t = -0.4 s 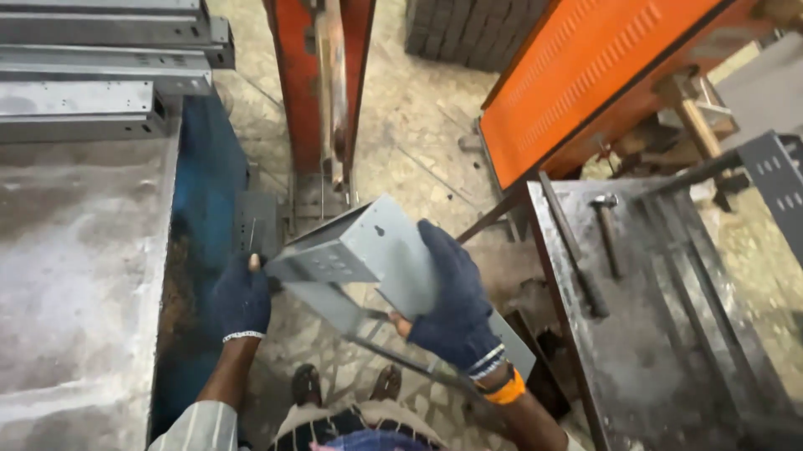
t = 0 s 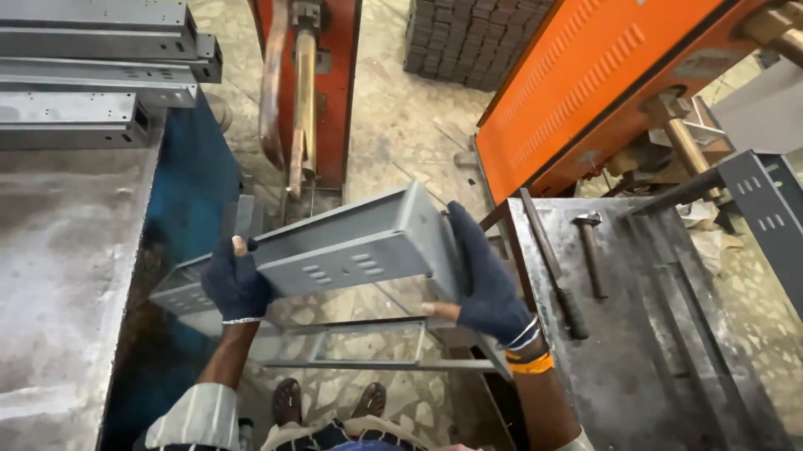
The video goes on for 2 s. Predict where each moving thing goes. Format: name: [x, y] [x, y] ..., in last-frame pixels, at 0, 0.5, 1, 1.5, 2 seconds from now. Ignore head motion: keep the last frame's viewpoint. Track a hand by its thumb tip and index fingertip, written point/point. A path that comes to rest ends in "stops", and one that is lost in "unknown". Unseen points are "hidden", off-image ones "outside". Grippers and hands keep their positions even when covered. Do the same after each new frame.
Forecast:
grey sheet-metal frame: [345, 282] [233, 268] [270, 298] [289, 316] [272, 333]
small flat metal strip: [237, 220] [375, 256] [353, 251] [94, 170] [262, 239]
left hand: [239, 238]/[249, 245] [357, 273]/[357, 252] [338, 277]/[339, 255] [94, 212]/[115, 201] [244, 254]/[250, 274]
right hand: [422, 309]/[458, 207] [362, 301]/[360, 280] [342, 315]/[347, 296] [335, 327]/[356, 325] [328, 338]/[338, 300]

